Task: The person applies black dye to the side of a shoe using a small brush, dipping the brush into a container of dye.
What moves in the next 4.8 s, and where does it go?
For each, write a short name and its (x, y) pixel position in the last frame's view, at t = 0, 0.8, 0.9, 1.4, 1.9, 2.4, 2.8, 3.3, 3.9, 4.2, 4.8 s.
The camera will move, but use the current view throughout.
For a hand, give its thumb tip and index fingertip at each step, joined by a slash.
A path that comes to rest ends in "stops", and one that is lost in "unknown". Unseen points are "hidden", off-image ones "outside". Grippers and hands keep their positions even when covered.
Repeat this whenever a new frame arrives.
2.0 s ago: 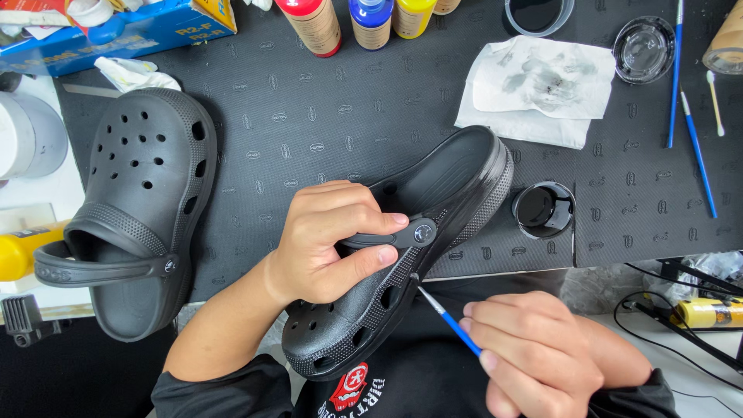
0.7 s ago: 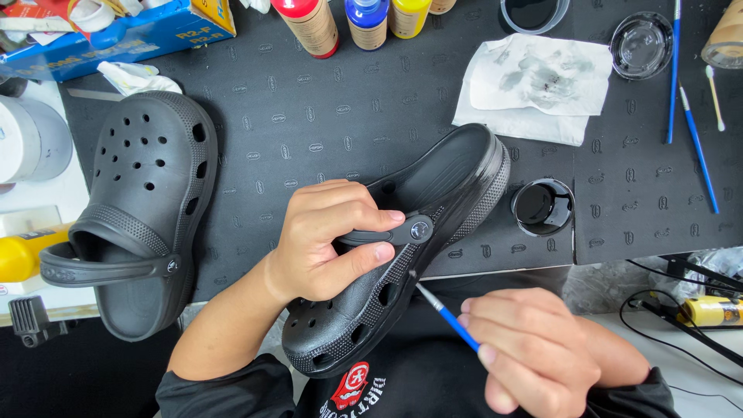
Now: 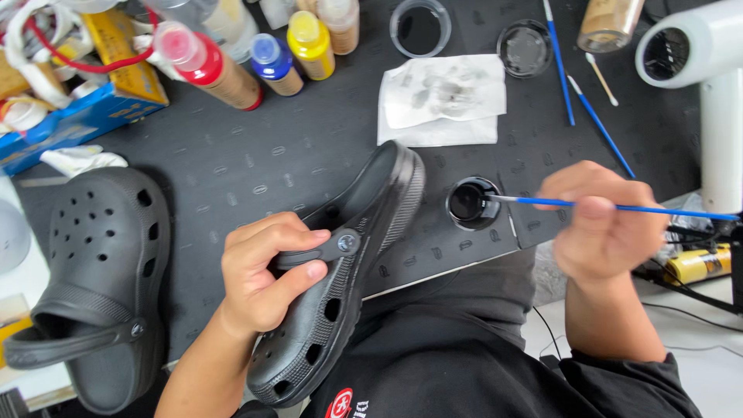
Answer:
black clog shoe: (339, 267) (342, 268) (341, 268) (340, 269) (339, 268) (335, 272) (325, 244) (328, 243) stops
blue flat-tipped paintbrush: (604, 207) (528, 213) (538, 215) (544, 212) (590, 189) (539, 228) (460, 301) (437, 291) (412, 303) (411, 296) (404, 312)
left hand: (320, 266)/(319, 240) (322, 268)/(320, 242) (322, 269)/(320, 241) (322, 268)/(320, 240) (320, 272)/(319, 242) (321, 276)/(321, 248) (318, 249)/(305, 221) (323, 253)/(309, 222) (326, 248)/(310, 219) stops
right hand: (593, 203)/(582, 194) (501, 199)/(512, 207) (504, 198)/(512, 209) (518, 193)/(519, 204) (599, 181)/(569, 192) (572, 238)/(538, 219) (461, 316)/(456, 272) (429, 310)/(435, 267) (416, 351)/(418, 295) (413, 344)/(420, 288) (412, 355)/(414, 300)

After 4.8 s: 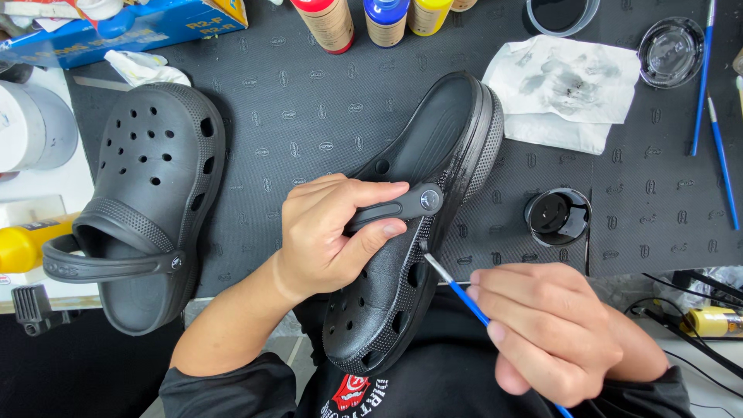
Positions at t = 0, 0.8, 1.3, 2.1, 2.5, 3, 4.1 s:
black clog shoe: (413, 221) (415, 218) (414, 218) (415, 216) (418, 215) (420, 211) (424, 204)
blue flat-tipped paintbrush: (499, 333) (492, 335) (511, 330) (592, 245) (552, 293) (545, 306) (519, 291)
left hand: (405, 229)/(394, 188) (402, 223)/(393, 186) (402, 222)/(393, 186) (397, 215)/(390, 186) (396, 208)/(390, 184) (387, 199)/(386, 182) (409, 208)/(398, 180)
right hand: (504, 387)/(513, 322) (501, 391)/(510, 326) (516, 386)/(520, 320) (614, 266)/(570, 217) (549, 312)/(553, 270) (544, 349)/(544, 289) (512, 336)/(525, 286)

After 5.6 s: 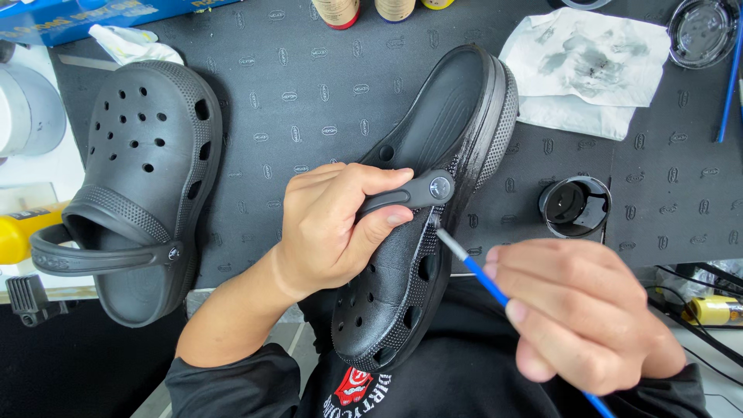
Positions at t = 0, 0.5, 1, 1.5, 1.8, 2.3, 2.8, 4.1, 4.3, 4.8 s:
black clog shoe: (423, 206) (423, 203) (424, 204) (423, 209) (423, 208) (419, 209) (419, 207) (416, 210) (415, 212) (416, 220)
blue flat-tipped paintbrush: (525, 322) (529, 342) (574, 289) (581, 262) (590, 318) (561, 324) (555, 336) (680, 256) (656, 265) (617, 316)
left hand: (414, 216)/(400, 176) (414, 217)/(401, 176) (414, 219)/(401, 176) (414, 223)/(400, 178) (412, 223)/(401, 176) (407, 220)/(396, 177) (406, 219)/(397, 175) (386, 203)/(384, 174) (384, 203)/(382, 175) (388, 216)/(388, 186)
right hand: (521, 367)/(530, 304) (545, 397)/(539, 326) (602, 308)/(563, 261) (628, 291)/(620, 243) (593, 331)/(571, 279) (559, 352)/(545, 291) (569, 374)/(548, 310) (691, 263)/(622, 223) (677, 282)/(623, 228) (604, 326)/(579, 271)

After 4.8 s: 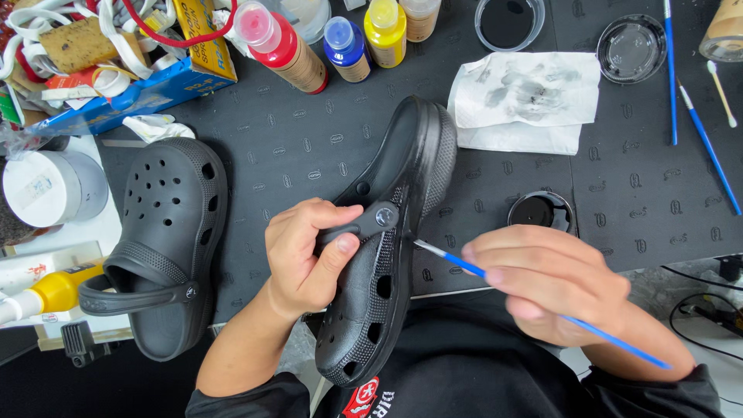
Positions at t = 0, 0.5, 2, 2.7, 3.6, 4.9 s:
black clog shoe: (380, 237) (386, 240) (389, 248) (390, 244) (388, 248) (392, 261)
blue flat-tipped paintbrush: (528, 295) (521, 298) (583, 250) (559, 264) (573, 289) (624, 213)
left hand: (354, 236)/(353, 211) (360, 260)/(359, 233) (364, 273)/(362, 247) (363, 266)/(363, 239) (362, 259)/(364, 234) (371, 283)/(373, 258)
right hand: (513, 303)/(499, 261) (502, 302)/(506, 261) (604, 261)/(566, 228) (555, 269)/(520, 247) (569, 304)/(548, 252) (659, 208)/(597, 193)

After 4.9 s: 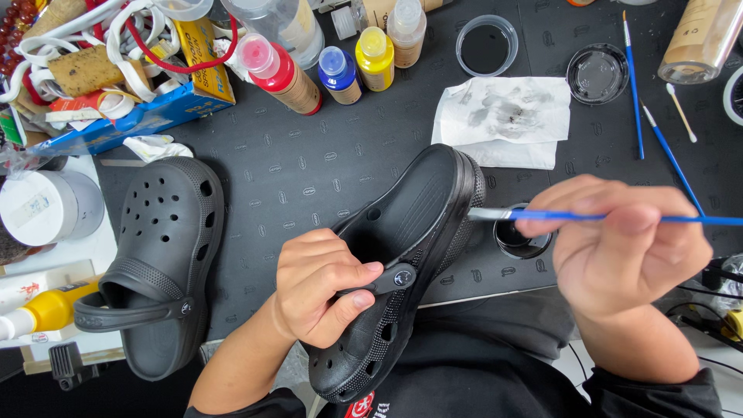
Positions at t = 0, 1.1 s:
black clog shoe: (392, 273) (374, 273)
blue flat-tipped paintbrush: (604, 217) (604, 179)
left hand: (373, 296)/(373, 271) (344, 261)/(347, 238)
right hand: (633, 210)/(578, 201) (590, 184)/(603, 166)

